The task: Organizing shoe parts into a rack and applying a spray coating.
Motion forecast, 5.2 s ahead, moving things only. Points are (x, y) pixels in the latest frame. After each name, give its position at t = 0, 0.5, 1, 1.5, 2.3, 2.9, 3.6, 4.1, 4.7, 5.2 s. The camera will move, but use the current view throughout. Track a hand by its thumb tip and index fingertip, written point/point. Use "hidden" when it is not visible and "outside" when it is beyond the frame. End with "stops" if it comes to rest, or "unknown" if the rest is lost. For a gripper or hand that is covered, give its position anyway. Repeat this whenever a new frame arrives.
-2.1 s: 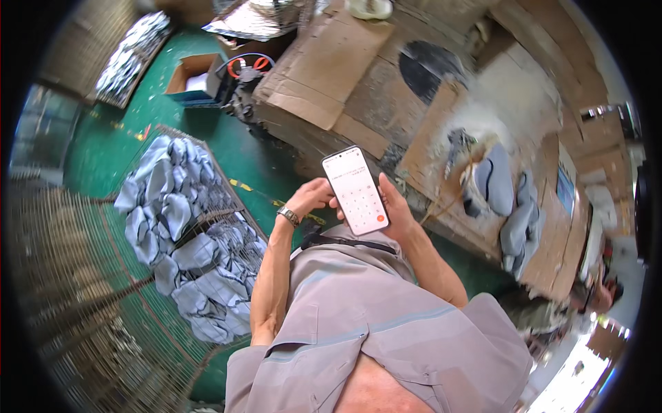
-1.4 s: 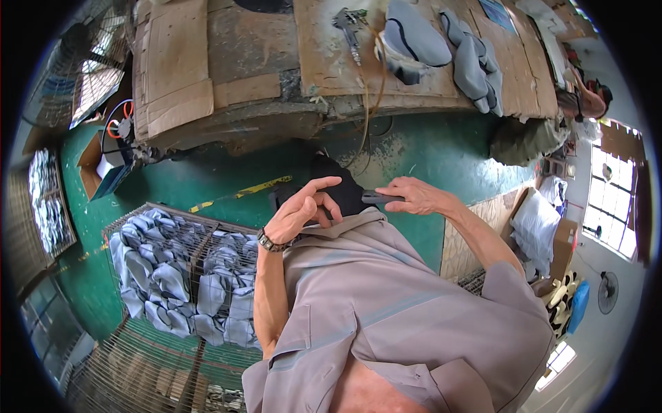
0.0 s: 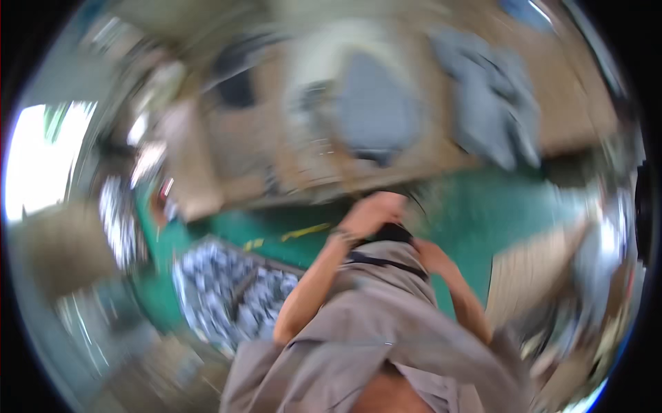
bunch of three gray shoe uppers: (494, 124) (494, 124) (494, 124) (511, 133) (523, 191) (237, 329) (248, 382) (262, 358) stops
left hand: (393, 211)/(399, 205) (433, 185)/(426, 200) (450, 174)/(455, 179) (480, 154)/(480, 163) (462, 201)/(477, 187) (256, 356)/(248, 344) (281, 394)/(276, 386) (290, 358)/(293, 348) (288, 361)/(294, 351) (296, 344)/(299, 332)
right hand: (410, 250)/(411, 250) (380, 272)/(385, 270) (488, 195)/(481, 202) (532, 165)/(521, 167) (578, 209)/(576, 201) (229, 273)/(221, 265) (219, 360)/(220, 356) (246, 336)/(244, 332) (284, 347)/(284, 356) (272, 317)/(268, 321)

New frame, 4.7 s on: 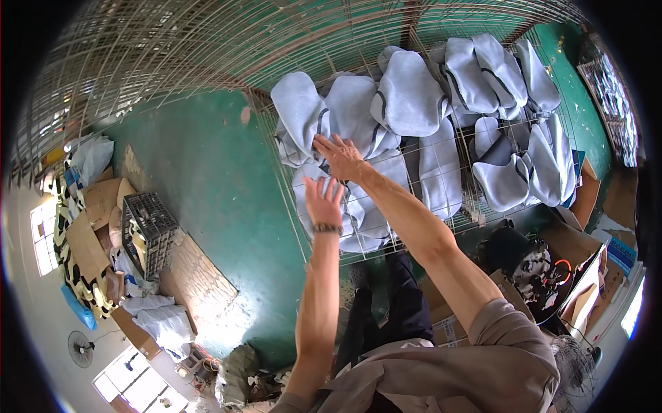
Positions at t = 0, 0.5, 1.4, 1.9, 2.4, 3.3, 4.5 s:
bunch of three gray shoe uppers: outside outside outside outside outside outside (376, 207)
left hand: (302, 181)/(310, 178) (325, 274)/(336, 265) outside outside outside outside (335, 256)/(321, 253)
right hand: (330, 165)/(314, 142) (389, 276)/(392, 258) (339, 412)/(341, 407) outside outside outside (431, 230)/(431, 227)

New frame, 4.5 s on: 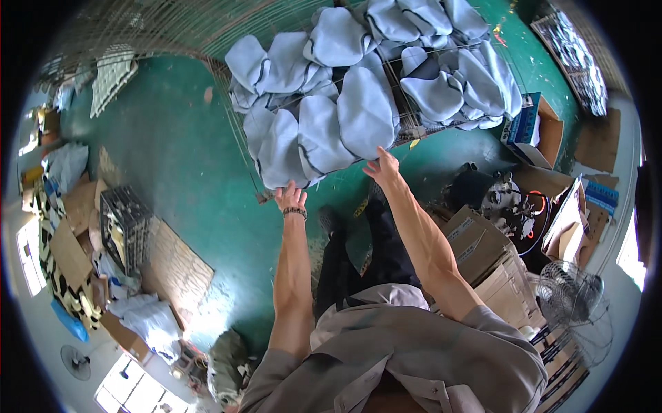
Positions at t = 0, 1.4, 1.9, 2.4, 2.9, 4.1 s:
left hand: (291, 180)/(280, 183) (286, 186)/(280, 183) (243, 202)/(241, 199) outside unknown
right hand: (378, 144)/(380, 146) (302, 179)/(303, 173) (302, 182)/(300, 167) (381, 186)/(379, 174) (463, 226)/(464, 226) (365, 293)/(364, 291)

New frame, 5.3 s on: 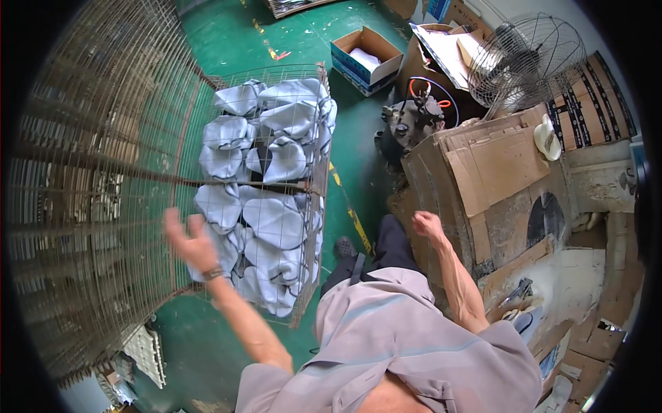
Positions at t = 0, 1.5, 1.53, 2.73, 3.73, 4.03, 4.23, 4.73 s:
wire rack with hinged shelves: (207, 184) (186, 216) (184, 212) (151, 324) (146, 324) (148, 350) (153, 362) (160, 371)
left hand: (195, 218)/(175, 214) (117, 254)/(91, 252) (128, 264)/(103, 258) (102, 359)/(99, 342) (98, 345)/(103, 324) (111, 371)/(114, 354) (115, 380)/(116, 366) (118, 384)/(121, 373)
right hand: (415, 214)/(412, 215) (364, 210)/(364, 204) (370, 221)/(369, 214) (241, 378)/(241, 362) (138, 361)/(142, 358) (154, 377)/(158, 374) (150, 383)/(151, 383) (154, 389)/(153, 387)

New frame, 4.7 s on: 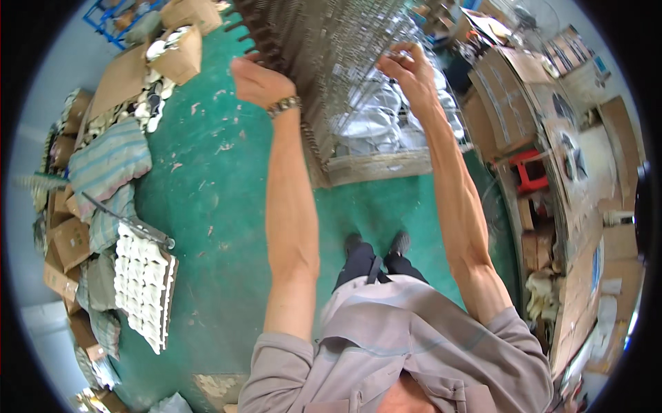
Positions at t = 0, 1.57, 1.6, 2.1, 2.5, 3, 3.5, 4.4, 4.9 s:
wire rack with hinged shelves: (352, 88) (404, 41) (404, 41) (375, 38) (390, 23) (398, 26) (398, 20) (407, 14) (515, 54)
left hand: (234, 61)/(256, 58) (457, 99)/(448, 98) (456, 93)/(446, 92) (440, 92)/(426, 97) (437, 95)/(434, 99) (434, 89)/(434, 94) (440, 95)/(437, 101) (446, 92)/(431, 91) (461, 89)/(451, 79)
right hand: (382, 61)/(391, 50) (501, 119)/(495, 115) (498, 114)/(492, 110) (463, 51)/(459, 51) (413, 33)/(416, 37) (403, 33)/(405, 34) (409, 39)/(413, 42) (500, 93)/(501, 98) (524, 131)/(520, 134)

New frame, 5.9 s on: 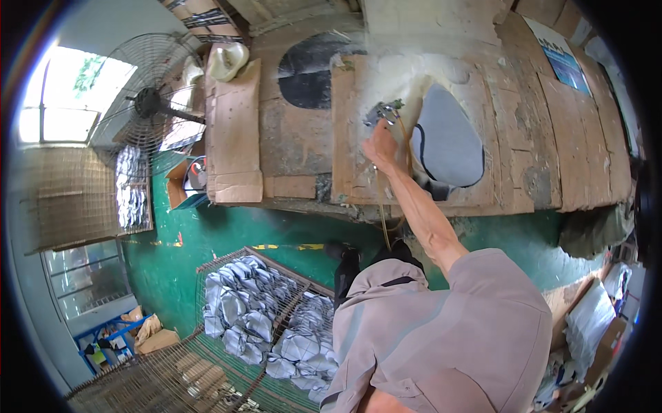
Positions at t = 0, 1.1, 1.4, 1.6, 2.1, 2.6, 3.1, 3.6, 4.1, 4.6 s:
metal spray gun: (381, 117) (502, 308) (536, 325) (545, 321) (551, 337) (558, 335) (545, 349) (483, 398) outside outside
left hand: (312, 311)/(304, 310) (384, 239)/(379, 221) (458, 182)/(467, 147) (462, 166)/(456, 132) (458, 183)/(459, 135) (346, 290)/(338, 283) (348, 274)/(346, 270) (334, 280)/(333, 278) (329, 277)/(329, 274) (333, 283)/(332, 280)
right hand: (371, 139)/(382, 128) (491, 324)/(511, 293) (527, 340)/(547, 309) (534, 336)/(553, 306) (540, 350)/(561, 320) (548, 344)/(569, 316) (531, 360)/(557, 329) (472, 406)/(501, 382) outside/(434, 408) outside

